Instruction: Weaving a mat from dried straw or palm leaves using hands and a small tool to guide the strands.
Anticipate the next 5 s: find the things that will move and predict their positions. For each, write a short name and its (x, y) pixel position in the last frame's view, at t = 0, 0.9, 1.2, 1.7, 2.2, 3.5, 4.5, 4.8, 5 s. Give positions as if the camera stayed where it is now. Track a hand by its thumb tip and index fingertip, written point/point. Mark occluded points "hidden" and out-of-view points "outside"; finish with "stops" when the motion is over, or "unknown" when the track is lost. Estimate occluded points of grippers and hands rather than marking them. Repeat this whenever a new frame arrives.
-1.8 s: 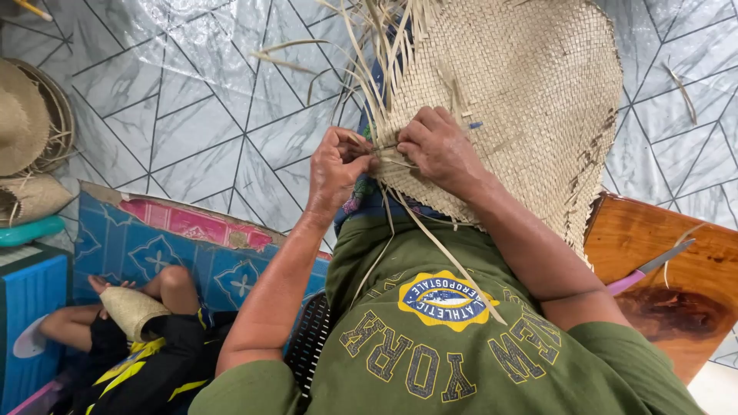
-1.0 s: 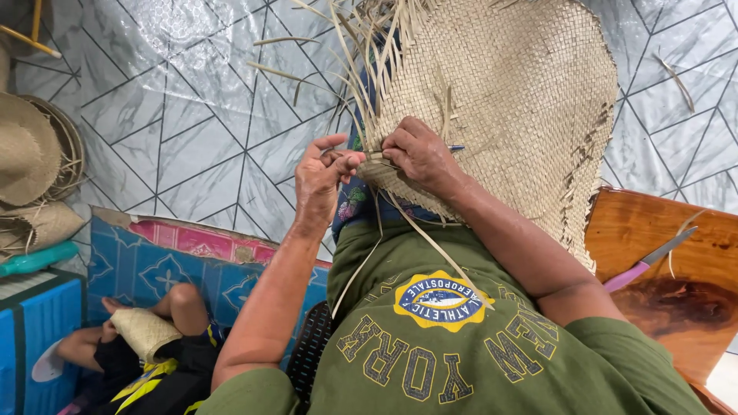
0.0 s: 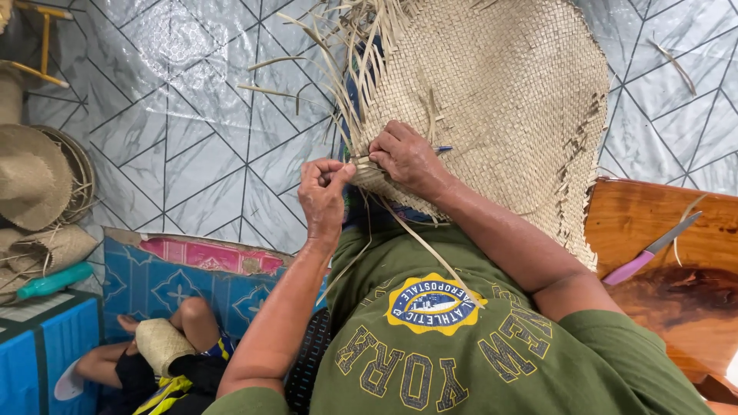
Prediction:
thin blue-handled weaving tool: (439, 150) (440, 151) (440, 151) (437, 150) (443, 148) (452, 138) (457, 136) stops
left hand: (350, 165)/(341, 169) (354, 169)/(349, 166) (349, 174)/(345, 169) (347, 168)/(345, 162) (369, 174)/(353, 162) (362, 167)/(355, 159) (360, 162)/(352, 162) (347, 163)/(346, 160) (353, 154)/(345, 159)
right hand: (369, 156)/(375, 152) (370, 157)/(379, 155) (370, 157)/(379, 155) (369, 158)/(376, 155) (373, 158)/(385, 156) (392, 157)/(384, 159) (396, 152)/(387, 151) stops

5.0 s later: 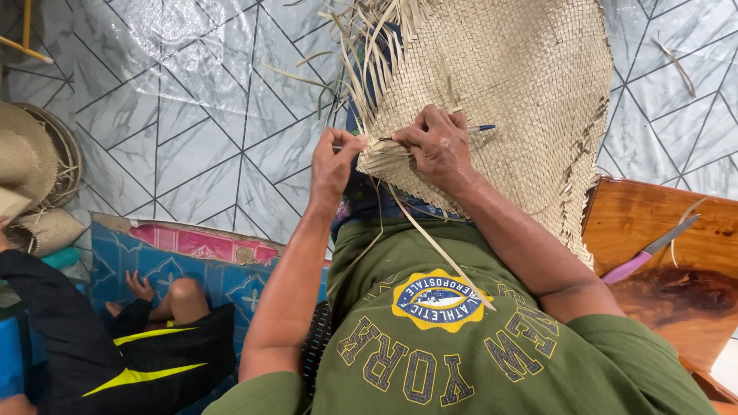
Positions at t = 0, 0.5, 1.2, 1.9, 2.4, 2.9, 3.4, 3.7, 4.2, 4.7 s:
thin blue-handled weaving tool: (473, 129) (476, 129) (476, 136) (482, 135) (486, 133) (490, 132) (486, 137) (487, 130) stops
left hand: (364, 139)/(354, 143) (362, 147)/(356, 146) (364, 167)/(353, 143) (360, 153)/(363, 140) (369, 154)/(364, 153) (370, 152)/(364, 152) (375, 158)/(371, 149) (370, 146)/(368, 146) stops
right hand: (408, 141)/(400, 142) (408, 141)/(402, 140) (413, 144)/(406, 144) (419, 140)/(412, 141) (421, 136)/(415, 138) (425, 134)/(416, 135) (420, 133)/(421, 129) (423, 131)/(420, 132) stops

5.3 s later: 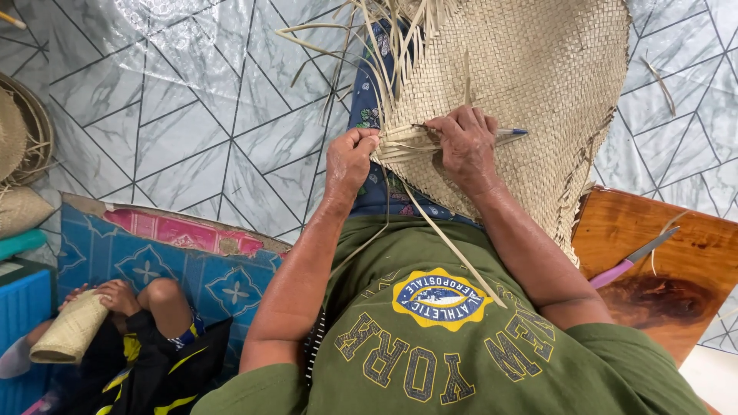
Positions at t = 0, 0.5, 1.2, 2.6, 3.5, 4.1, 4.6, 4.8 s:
woven straw mat: (512, 104) (511, 103) (512, 106) (510, 109) (495, 110) (495, 110) (496, 109) (498, 115)
left hand: (374, 141)/(378, 137) (378, 138)/(379, 138) (374, 136)/(377, 140) (389, 147)/(378, 146) (376, 157)/(377, 140) (374, 151)/(372, 144) (370, 133)/(373, 141) (389, 147)/(373, 149)

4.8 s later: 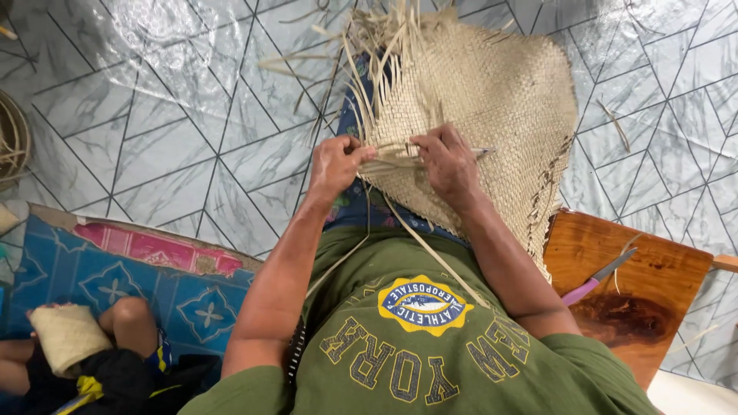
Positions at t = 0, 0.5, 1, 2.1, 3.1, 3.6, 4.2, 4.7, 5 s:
woven straw mat: (479, 129) (469, 128) (465, 137) (458, 145) (467, 151) (469, 134) (469, 136) (479, 144) (502, 157)
thin blue-handled weaving tool: (476, 151) (471, 171) (456, 184) (461, 191) (536, 253) (450, 147) (434, 148) (453, 153) (500, 179)
left hand: (376, 153)/(360, 154) (362, 168)/(360, 146) (344, 137)/(362, 137) (338, 163)/(327, 134) (351, 168)/(350, 169) (349, 174)/(344, 162) (352, 176)/(348, 165) (364, 157)/(363, 164) (407, 143)/(404, 157)
right hand: (421, 145)/(413, 140) (406, 179)/(392, 167) (389, 188)/(388, 165) (388, 202)/(387, 183) (479, 265)/(471, 263) (381, 155)/(379, 152) (374, 161)/(377, 159) (382, 161)/(389, 154) (420, 160)/(427, 157)

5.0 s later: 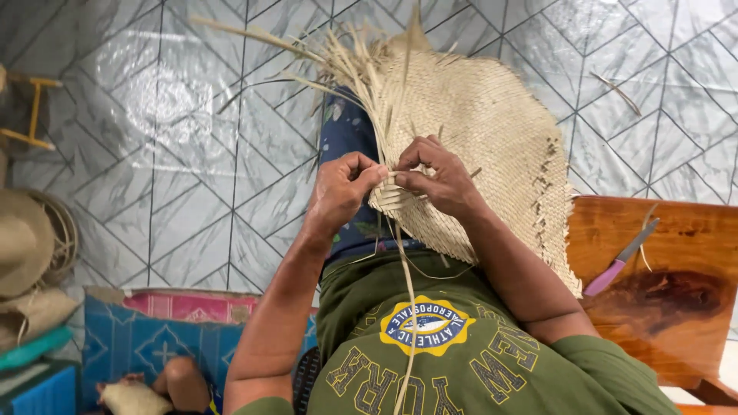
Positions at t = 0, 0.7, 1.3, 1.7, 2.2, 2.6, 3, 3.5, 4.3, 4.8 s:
woven straw mat: (467, 156) (477, 154) (479, 155) (485, 153) (485, 151) (482, 147) (485, 150) (488, 146) (484, 144) (483, 136)
thin blue-handled weaving tool: (473, 175) (514, 172) (502, 179) (509, 186) (517, 195) (519, 194) (520, 195) (520, 193) (517, 190) (511, 196)
left hand: (377, 168)/(378, 180) (400, 158)/(397, 166) (400, 166)/(393, 183) (397, 168)/(391, 179) (403, 175)/(396, 183) (399, 176)/(396, 185) (401, 178)/(397, 186) (411, 179)/(408, 200) (427, 198)/(411, 191) (422, 202)/(411, 186)
right hand: (393, 179)/(400, 174) (426, 194)/(429, 189) (431, 197)/(421, 193) (429, 211)/(424, 196) (438, 216)/(429, 206) (442, 212)/(438, 215) (437, 215)/(438, 215) (442, 211)/(444, 213) (440, 207)/(441, 214) (430, 201)/(439, 179)

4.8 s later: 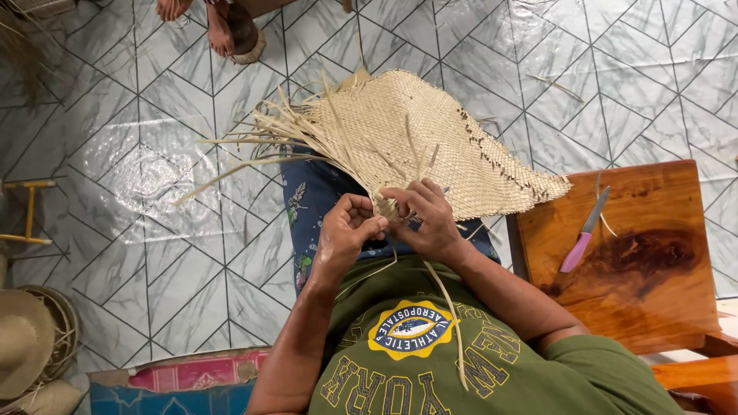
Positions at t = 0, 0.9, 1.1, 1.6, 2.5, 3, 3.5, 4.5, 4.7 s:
woven straw mat: (415, 150) (392, 163) (385, 161) (385, 164) (455, 103) (499, 79) (487, 87) (485, 99) (476, 107)
thin blue-handled weaving tool: (455, 195) (458, 202) (451, 201) (437, 200) (552, 62) outside (624, 7) (612, 37) (601, 50)
left hand: (384, 221)/(372, 208) (314, 247)/(303, 219) (314, 253)/(304, 227) (320, 233)/(310, 228) (376, 198)/(372, 186) (364, 208)/(363, 199) (369, 212)/(368, 203) stops
right hand: (380, 219)/(383, 197) (398, 256)/(393, 232) (403, 255)/(395, 242) (407, 253)/(388, 245) (488, 79)/(501, 64) (564, 27)/outside (555, 36)/(570, 6) (535, 61)/(549, 36) (521, 77)/(539, 49)

